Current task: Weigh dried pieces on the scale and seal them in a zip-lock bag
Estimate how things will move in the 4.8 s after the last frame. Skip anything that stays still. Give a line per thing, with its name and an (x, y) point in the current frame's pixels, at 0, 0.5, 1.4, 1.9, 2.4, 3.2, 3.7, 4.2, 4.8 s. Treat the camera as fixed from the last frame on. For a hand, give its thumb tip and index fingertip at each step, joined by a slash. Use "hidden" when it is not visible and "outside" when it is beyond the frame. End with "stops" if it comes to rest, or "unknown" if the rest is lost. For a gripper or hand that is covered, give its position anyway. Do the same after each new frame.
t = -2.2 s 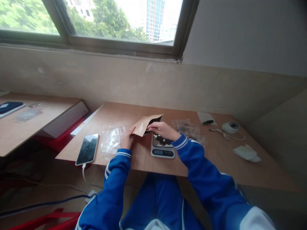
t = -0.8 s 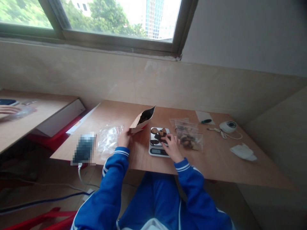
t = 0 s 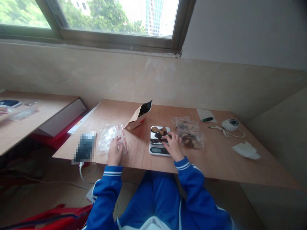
clear zip-lock bag with red seal: (113, 138) (114, 138) (131, 149) (142, 157) (141, 155) (142, 132) (144, 136) (142, 137) (141, 138)
small dark dried piece: (165, 140) (179, 150) (184, 155) stops
dark oval dried piece: (168, 138) (168, 138) (168, 138) (168, 138) (168, 138) (170, 136) (175, 134) hidden hidden
left hand: (121, 143)/(121, 138) (122, 143)/(122, 142) (135, 152)/(135, 149) (142, 152)/(141, 149) (138, 150)/(137, 148) (137, 130)/(136, 133) (139, 134)/(139, 136) unknown
right hand: (164, 142)/(163, 139) (184, 149)/(183, 149) (148, 173)/(144, 166) (146, 155)/(143, 158) (145, 157)/(146, 161) (167, 137)/(167, 133) (172, 133)/(174, 131) (158, 129)/(155, 126) (154, 140)/(156, 132)

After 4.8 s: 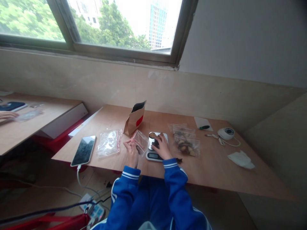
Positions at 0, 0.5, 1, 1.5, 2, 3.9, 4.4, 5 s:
clear zip-lock bag with red seal: (139, 142) (140, 144) (140, 144) (144, 145) (140, 145) (140, 145) (150, 146) (153, 149)
bunch of dark dried pieces: (156, 142) (159, 143) (163, 141) (157, 134) (144, 147) (142, 151) (154, 148) (154, 153)
round brown dried piece: (152, 135) (152, 135) (152, 135) (152, 135) (152, 135) (139, 145) hidden hidden
left hand: (132, 139)/(132, 142) (135, 139)/(134, 143) (135, 140)/(134, 143) (140, 139)/(140, 141) (132, 142)/(133, 142) unknown
right hand: (152, 146)/(154, 137) (156, 144)/(156, 139) (160, 142)/(159, 138) (152, 134)/(152, 130) (153, 131)/(149, 130) (145, 145)/(151, 134) (162, 142)/(161, 137) (167, 142)/(164, 143)

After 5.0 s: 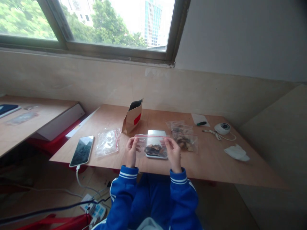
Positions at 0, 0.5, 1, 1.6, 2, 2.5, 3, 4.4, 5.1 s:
left hand: (138, 138)/(138, 139) (139, 140)/(138, 140) (140, 140)/(139, 140) (141, 138)/(141, 138) (141, 140)/(140, 140) (145, 139)/(147, 138) (148, 141)/(148, 140) (142, 142)/(141, 142) (145, 144)/(144, 143)
right hand: (165, 139)/(163, 140) (170, 140)/(166, 139) (173, 141)/(171, 141) (169, 139)/(168, 137) (168, 140)/(167, 141) (170, 139)/(168, 139) (165, 141)/(164, 141) (161, 145)/(161, 145) (164, 144)/(164, 145)

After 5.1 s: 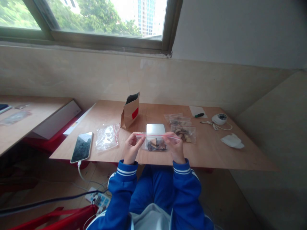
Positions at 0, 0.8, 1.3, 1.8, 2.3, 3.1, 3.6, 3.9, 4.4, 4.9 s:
clear zip-lock bag with red seal: (155, 142) (154, 143) (153, 145) (154, 143) (153, 145) (152, 141) (158, 143) (183, 130) (184, 131) (181, 130)
bunch of dark dried pieces: (156, 145) (155, 146) (155, 147) (155, 145) (154, 146) (152, 144) (159, 147) (184, 133) (185, 134) (182, 133)
left hand: (144, 137)/(143, 136) (147, 140)/(146, 137) (147, 140)/(146, 140) (150, 140)/(148, 137) (152, 141)/(151, 139) (150, 136)/(149, 135) (148, 132)/(154, 135) (135, 130)/(144, 135) (134, 134)/(141, 140) (133, 137)/(140, 143)
right hand: (163, 137)/(163, 138) (160, 139)/(160, 137) (158, 139)/(159, 138) (158, 137)/(165, 130) (157, 140)/(157, 140) (153, 136)/(151, 136) (160, 134)/(158, 136) (186, 123)/(182, 124) (191, 126)/(185, 125) (186, 124)/(186, 122)

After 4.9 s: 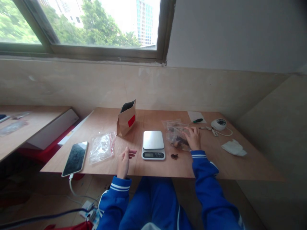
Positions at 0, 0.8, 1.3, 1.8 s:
small dark dried piece: (174, 157) (174, 157) (175, 157) (163, 143)
left hand: (128, 147)/(136, 153) (127, 148)/(134, 155) (125, 146)/(122, 143) unknown
right hand: (184, 132)/(184, 129) (177, 144)/(176, 136) (173, 153)/(172, 148) (164, 145)/(160, 143)

